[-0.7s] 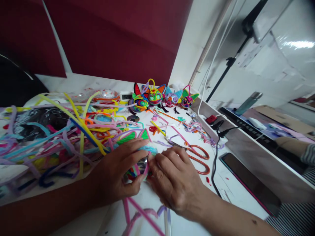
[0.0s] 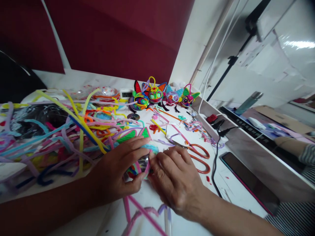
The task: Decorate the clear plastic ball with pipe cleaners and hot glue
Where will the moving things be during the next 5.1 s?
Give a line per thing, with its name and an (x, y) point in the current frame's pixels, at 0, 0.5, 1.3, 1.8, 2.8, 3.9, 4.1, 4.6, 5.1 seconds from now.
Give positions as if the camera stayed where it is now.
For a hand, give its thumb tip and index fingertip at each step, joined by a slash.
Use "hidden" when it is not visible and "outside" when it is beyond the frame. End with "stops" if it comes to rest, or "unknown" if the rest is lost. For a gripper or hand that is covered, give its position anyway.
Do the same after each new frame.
left hand: (138, 167)/(151, 153) (139, 168)/(149, 143) (139, 169)/(148, 147) (140, 169)/(148, 152) (142, 167)/(149, 156) (142, 165)/(150, 150) stops
right hand: (153, 173)/(149, 162) (151, 174)/(150, 159) (149, 178)/(149, 159) (150, 177)/(149, 158) (150, 176)/(149, 161) (152, 174)/(149, 161) (152, 174)/(151, 163) (153, 172)/(153, 165) (154, 174)/(154, 165)

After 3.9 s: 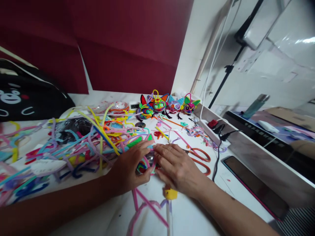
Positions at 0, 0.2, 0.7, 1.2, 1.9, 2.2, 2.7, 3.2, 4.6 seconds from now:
left hand: (147, 164)/(153, 151) (147, 164)/(153, 152) (148, 163)/(153, 151) (148, 164)/(153, 151) (149, 164)/(152, 151) (149, 164)/(151, 147) (119, 85)/(125, 94) (107, 217)/(126, 197) outside
right hand: (155, 170)/(152, 160) (155, 170)/(154, 161) (155, 169)/(156, 163) (156, 170)/(157, 163) (156, 170)/(156, 164) (156, 171)/(157, 165) (156, 170)/(155, 164) (159, 170)/(157, 164) (159, 170)/(157, 166)

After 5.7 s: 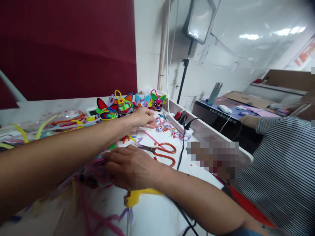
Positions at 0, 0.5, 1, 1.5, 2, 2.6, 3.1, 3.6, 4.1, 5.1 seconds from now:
clear plastic ball decorated with pipe cleaners: (96, 172) (98, 173) (96, 173) (100, 176) (100, 177) (97, 178) (99, 176) (100, 175) (101, 176) (102, 178)
left hand: (157, 120)/(158, 117) (108, 136)/(106, 143) (80, 186)/(85, 161) (100, 193)/(94, 159) (105, 192)/(98, 158) (100, 188)/(99, 162) (100, 188)/(100, 163) (100, 188)/(100, 163) (100, 188)/(100, 164) (103, 192)/(100, 165)
right hand: (107, 177)/(107, 172) (108, 178)/(108, 172) (107, 184)/(107, 173) (108, 186)/(109, 178) (107, 187)/(109, 179) (108, 187)/(106, 175) (108, 187)/(104, 170) (109, 189)/(105, 166) (105, 193)/(101, 164) (107, 194)/(102, 162)

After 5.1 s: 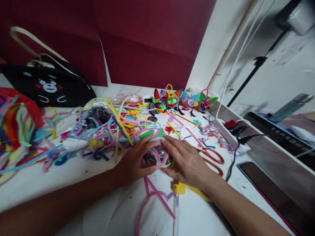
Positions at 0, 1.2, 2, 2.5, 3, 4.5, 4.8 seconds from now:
clear plastic ball decorated with pipe cleaners: (158, 154) (157, 155) (158, 154) (156, 158) (156, 162) (153, 170) (152, 168)
left hand: (155, 165)/(159, 143) (156, 169)/(159, 145) (155, 168)/(148, 133) (153, 153)/(153, 139) (154, 154)/(152, 145) (147, 167)/(159, 144) (148, 164)/(158, 148)
right hand: (161, 169)/(162, 142) (166, 164)/(162, 141) (168, 168)/(167, 140) (167, 173)/(164, 146) (168, 174)/(163, 152) (166, 178)/(162, 150) (166, 176)/(161, 149)

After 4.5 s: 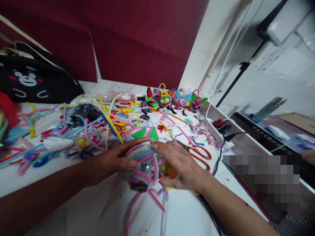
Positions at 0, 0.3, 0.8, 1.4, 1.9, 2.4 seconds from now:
clear plastic ball decorated with pipe cleaners: (143, 167) (142, 166) (140, 163) (138, 156) (141, 160) (140, 162)
left hand: (137, 165)/(150, 142) (138, 162)/(148, 146) (135, 160)/(143, 143) (132, 159)/(138, 134) (138, 169)/(143, 140) (138, 175)/(144, 140)
right hand: (156, 175)/(152, 147) (156, 173)/(152, 147) (156, 169)/(152, 148) (155, 178)/(156, 145) (156, 180)/(156, 150) (156, 182)/(154, 152)

